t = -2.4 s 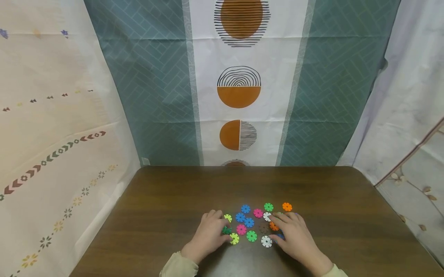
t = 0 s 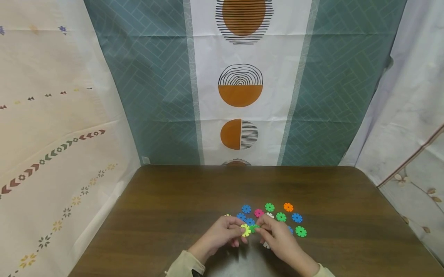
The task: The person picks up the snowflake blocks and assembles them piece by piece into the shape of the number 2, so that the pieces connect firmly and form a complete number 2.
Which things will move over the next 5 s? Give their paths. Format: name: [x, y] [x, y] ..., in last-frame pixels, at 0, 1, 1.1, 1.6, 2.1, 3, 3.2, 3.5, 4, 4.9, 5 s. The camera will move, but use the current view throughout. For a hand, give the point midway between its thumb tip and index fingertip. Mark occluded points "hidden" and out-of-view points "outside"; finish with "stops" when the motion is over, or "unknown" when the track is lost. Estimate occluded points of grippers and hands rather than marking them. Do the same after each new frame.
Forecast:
yellow snowflake block: [246, 230] [242, 228] [242, 227] hidden hidden hidden hidden [229, 224] [232, 225] stops
light green snowflake block: [253, 228] [248, 226] [248, 225] [236, 217] [232, 215] [234, 217] [235, 219] [238, 223] [240, 225] stops
dark green snowflake block: hidden hidden hidden hidden [229, 229] [239, 239] [242, 234] [249, 226] stops
left hand: [245, 231] [248, 229] [247, 229] [234, 220] [230, 218] [232, 221] [233, 222] [236, 226] [239, 228] [242, 231] [243, 230]
right hand: [254, 230] [249, 229] [248, 228] [242, 229] [231, 239] [238, 241] [239, 237] [246, 228] stops

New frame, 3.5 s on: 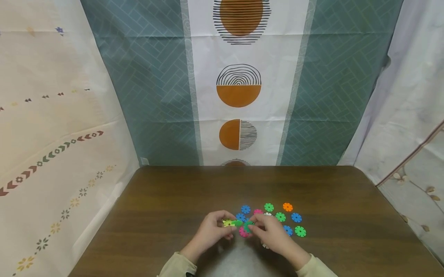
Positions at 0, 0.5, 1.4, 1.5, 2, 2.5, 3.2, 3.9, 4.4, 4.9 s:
light green snowflake block: [237, 223] [239, 226] [241, 230] [241, 228] [239, 225] [229, 218] [230, 221] [234, 224] [237, 226] [238, 227]
dark green snowflake block: [248, 226] [248, 225] [248, 230] [248, 228] [247, 225] [236, 218] [237, 220] [242, 224] [245, 226] [246, 227]
pink snowflake block: [243, 232] [243, 232] [243, 232] [243, 232] [243, 232] [243, 232] [248, 231] [254, 226] stops
left hand: [235, 226] [238, 228] [241, 231] [242, 230] [247, 226] [236, 218] [236, 221] [241, 226] [245, 227] [247, 229]

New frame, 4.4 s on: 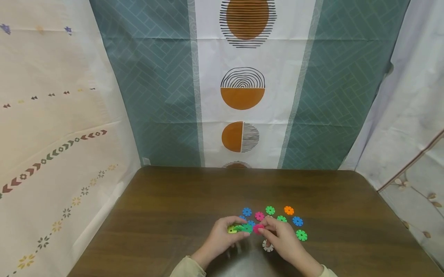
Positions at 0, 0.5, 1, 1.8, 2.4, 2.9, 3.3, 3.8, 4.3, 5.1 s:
yellow snowflake block: [232, 230] [234, 231] [234, 229] [234, 228] [233, 239] [229, 238] [226, 238] [221, 237] [222, 237] [228, 242]
dark green snowflake block: [247, 228] [248, 230] [248, 225] [247, 223] [245, 226] [226, 218] [220, 215] [222, 217] [224, 217] [233, 222]
pink snowflake block: [258, 229] [257, 229] [257, 225] [256, 227] [253, 225] [238, 216] [232, 213] [233, 213] [235, 215] [243, 222]
yellow snowflake block: hidden hidden hidden hidden hidden hidden hidden [234, 230] [243, 231] [253, 222]
left hand: [247, 229] [250, 232] [248, 228] [248, 226] [245, 219] [234, 216] [228, 213] [228, 214] [231, 216] [240, 223]
right hand: [255, 232] [253, 234] [254, 231] [252, 232] [250, 230] [242, 225] [228, 225] [230, 230] [239, 236] [251, 220]

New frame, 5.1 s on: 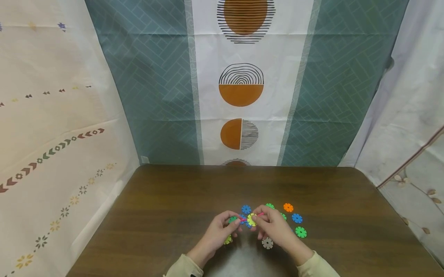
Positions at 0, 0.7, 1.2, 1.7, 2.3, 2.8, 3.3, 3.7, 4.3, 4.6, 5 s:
dark green snowflake block: [232, 220] [236, 225] [234, 226] [227, 222] [225, 223] [226, 223] [224, 224] [225, 222] [227, 224] [227, 226] [229, 231]
yellow snowflake block: [252, 220] [252, 224] [250, 227] [243, 218] [242, 219] [243, 220] [241, 219] [241, 217] [242, 217] [242, 219] [243, 221]

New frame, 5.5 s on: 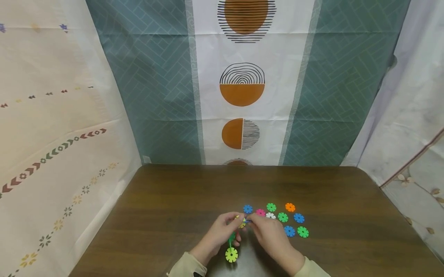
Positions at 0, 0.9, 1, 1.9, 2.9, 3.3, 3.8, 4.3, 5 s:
yellow snowflake block: [232, 255] [230, 256] [230, 257] [229, 256] [233, 259] [233, 258] [231, 260] [230, 261] [232, 264]
light green snowflake block: [230, 245] [227, 247] [227, 247] [226, 248] [230, 250] [230, 249] [228, 251] [227, 252] [229, 254]
dark green snowflake block: [232, 237] [225, 239] [225, 240] [224, 240] [228, 242] [228, 241] [226, 243] stops
yellow snowflake block: [241, 222] [230, 219] [230, 219] [228, 219] [235, 223] [236, 223] [230, 221] stops
white snowflake block: [268, 243] [268, 243] [268, 243] [268, 243] [268, 243] [268, 243] [268, 243] [268, 241] [261, 226]
right hand: [246, 223] [241, 220] [243, 221] [247, 221] [248, 219] [247, 220] [256, 215] [266, 243] [260, 230]

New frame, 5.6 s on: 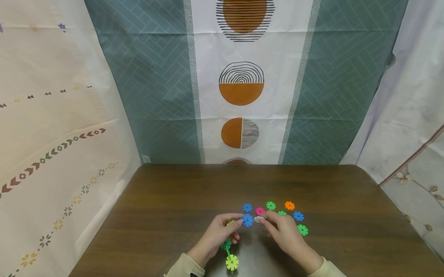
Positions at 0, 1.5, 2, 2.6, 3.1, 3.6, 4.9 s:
yellow snowflake block: [232, 262] [238, 264] [239, 265] [242, 271] [241, 271] [240, 270] [242, 273]
light green snowflake block: [228, 252] [233, 255] [235, 256] [235, 263] [234, 265] [233, 264] [236, 268]
dark green snowflake block: [226, 245] [229, 247] [230, 247] [229, 256] [227, 258] [226, 257] [230, 261]
yellow snowflake block: [230, 223] hidden hidden [230, 238] [228, 240] [228, 239] [233, 241]
blue snowflake block: [248, 220] [248, 220] [248, 220] [238, 220] [236, 221] [236, 221] [240, 223]
white snowflake block: [259, 220] [255, 221] [255, 220] [247, 223] [245, 224] [245, 224] [250, 227]
pink snowflake block: [260, 212] [260, 212] [260, 212] [260, 212] [260, 212] [263, 214] [258, 228]
left hand: [243, 219] [244, 218] [245, 220] [242, 223] [240, 224] [240, 225] [245, 228]
right hand: [258, 223] [255, 227] [254, 226] [254, 219] [257, 214] [259, 216] [253, 227]

